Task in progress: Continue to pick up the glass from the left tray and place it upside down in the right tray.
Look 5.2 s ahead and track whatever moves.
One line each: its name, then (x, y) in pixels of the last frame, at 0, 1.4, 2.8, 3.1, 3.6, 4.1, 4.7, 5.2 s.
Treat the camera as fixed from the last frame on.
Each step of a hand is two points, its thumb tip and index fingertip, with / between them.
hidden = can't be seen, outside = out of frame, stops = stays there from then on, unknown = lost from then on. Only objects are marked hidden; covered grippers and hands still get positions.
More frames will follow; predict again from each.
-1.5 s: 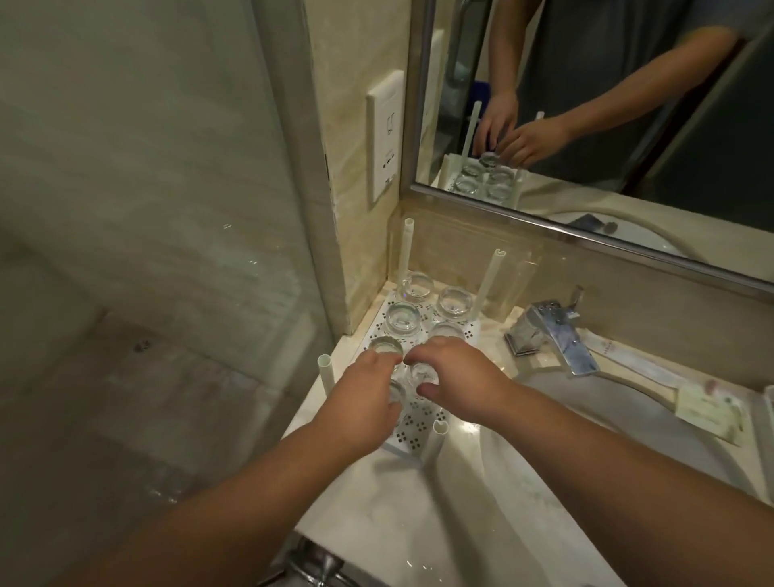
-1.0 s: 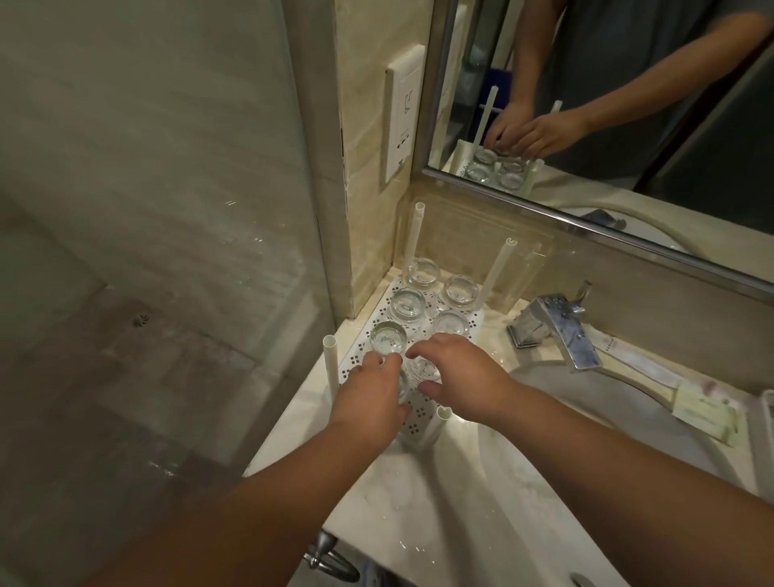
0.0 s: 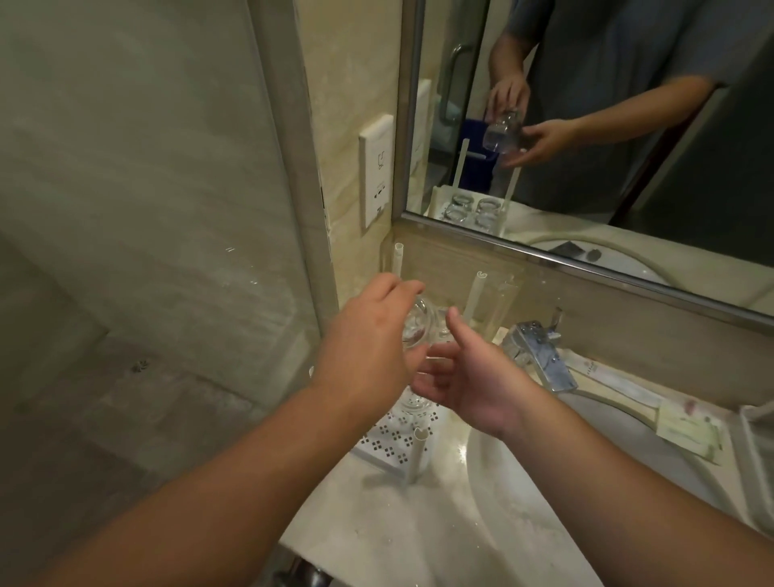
clear drinking glass: (415, 324) (488, 315) outside outside outside outside outside outside
left hand: (424, 341)/(421, 281) (502, 368)/(492, 276) outside outside outside outside outside outside
right hand: (443, 309)/(416, 353) (452, 345)/(514, 266) outside outside outside outside outside outside

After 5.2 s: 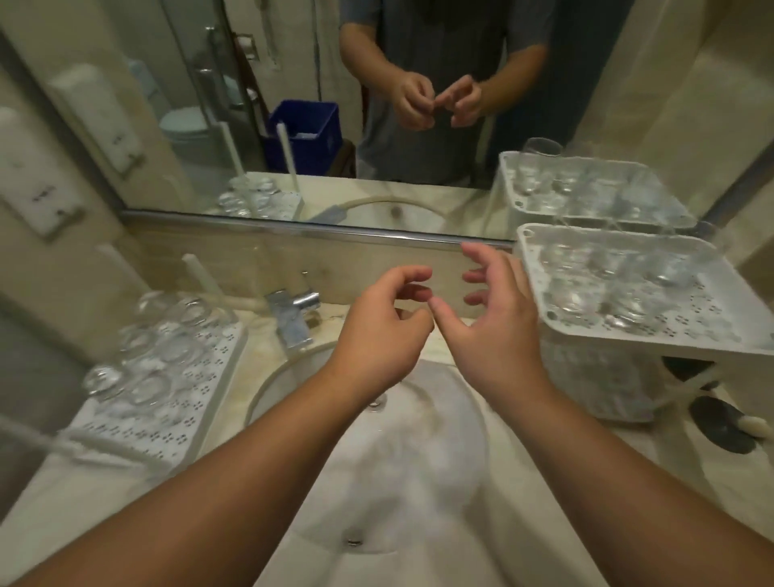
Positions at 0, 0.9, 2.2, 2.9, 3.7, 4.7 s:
clear drinking glass: (150, 395) (150, 395) (151, 373) (161, 306) (159, 312) (658, 301)
left hand: (427, 309)/(434, 271) (93, 370)/(101, 354) (85, 380)/(99, 369) (126, 291)/(193, 327) (201, 338)/(171, 279) (696, 344)/(624, 255)
right hand: (434, 301)/(460, 248) (121, 382)/(128, 346) (128, 397)/(147, 351) (145, 328)/(201, 291) (170, 367)/(195, 267) (589, 331)/(687, 260)

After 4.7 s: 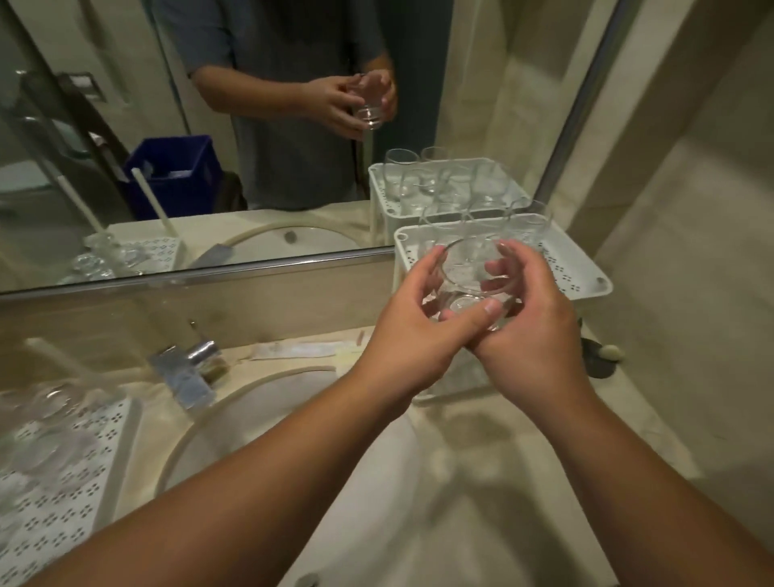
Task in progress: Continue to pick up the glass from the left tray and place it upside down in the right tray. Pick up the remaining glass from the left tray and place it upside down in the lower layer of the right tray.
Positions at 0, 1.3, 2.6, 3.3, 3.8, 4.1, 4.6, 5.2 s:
clear drinking glass: (475, 281) (544, 261) (546, 270) stops
left hand: (505, 311)/(452, 245) (474, 266)/(439, 244) (170, 354)/(151, 314) outside outside outside outside outside
right hand: (441, 318)/(494, 241) (521, 268)/(567, 233) (229, 325)/(237, 273) outside outside outside outside outside

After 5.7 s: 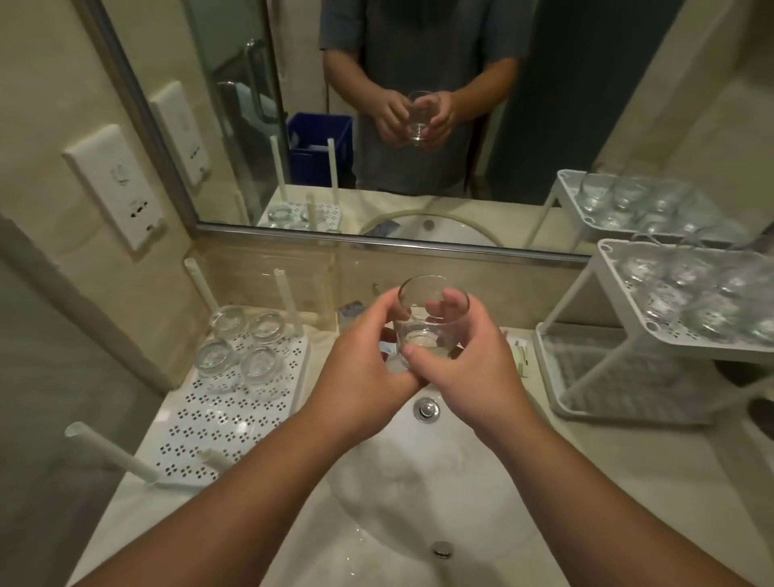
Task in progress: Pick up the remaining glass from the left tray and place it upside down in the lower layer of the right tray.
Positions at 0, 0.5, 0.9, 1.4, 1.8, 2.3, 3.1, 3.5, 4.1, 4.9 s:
clear drinking glass: (431, 320) (605, 332) outside outside outside outside outside outside outside hidden
left hand: (437, 363)/(432, 290) (581, 379)/(614, 313) outside outside outside outside outside outside outside (750, 269)/(754, 203)
right hand: (403, 351)/(436, 285) (571, 359)/(615, 291) outside outside outside outside outside outside outside (758, 229)/outside

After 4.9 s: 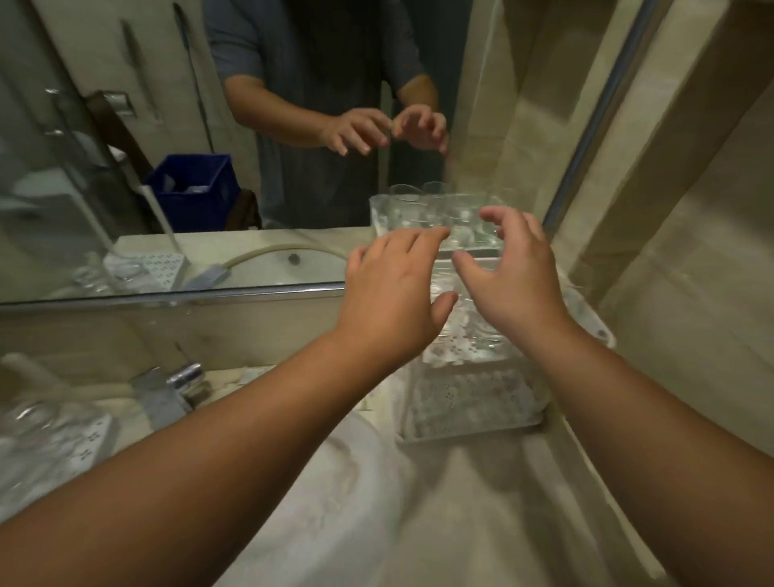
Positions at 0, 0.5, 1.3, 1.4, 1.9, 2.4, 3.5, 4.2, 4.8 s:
clear drinking glass: hidden hidden outside outside outside outside outside outside (229, 437)
left hand: (455, 289)/(444, 224) (89, 364)/(68, 304) outside outside outside outside outside outside (228, 477)/(232, 398)
right hand: (458, 248)/(478, 211) (83, 341)/(84, 304) outside/(1, 454) outside/(1, 453) outside outside outside outside (183, 485)/(250, 388)

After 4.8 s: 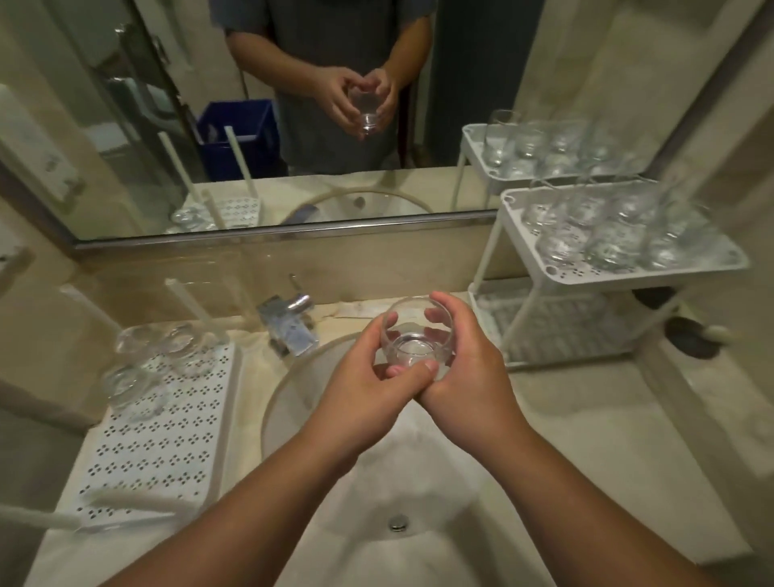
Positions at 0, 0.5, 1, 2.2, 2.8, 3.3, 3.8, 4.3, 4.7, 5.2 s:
clear drinking glass: (417, 335) (550, 357) (549, 329) (490, 301) (493, 300) (493, 300) hidden hidden hidden hidden
left hand: (434, 365)/(406, 305) (570, 384)/(543, 340) (575, 356)/(548, 337) (518, 346)/(520, 348) (499, 358)/(512, 363) (368, 383)/(385, 383) (162, 391)/(184, 379) outside/(38, 381) (46, 432)/(69, 420) (54, 447)/(90, 440)
right hand: (383, 375)/(425, 294) (527, 385)/(555, 328) (548, 351)/(561, 309) (486, 306)/(500, 297) (535, 328)/(545, 309) (429, 398)/(427, 377) (215, 397)/(204, 373) (94, 386)/(91, 365) (98, 408)/(72, 372) (129, 421)/(105, 389)

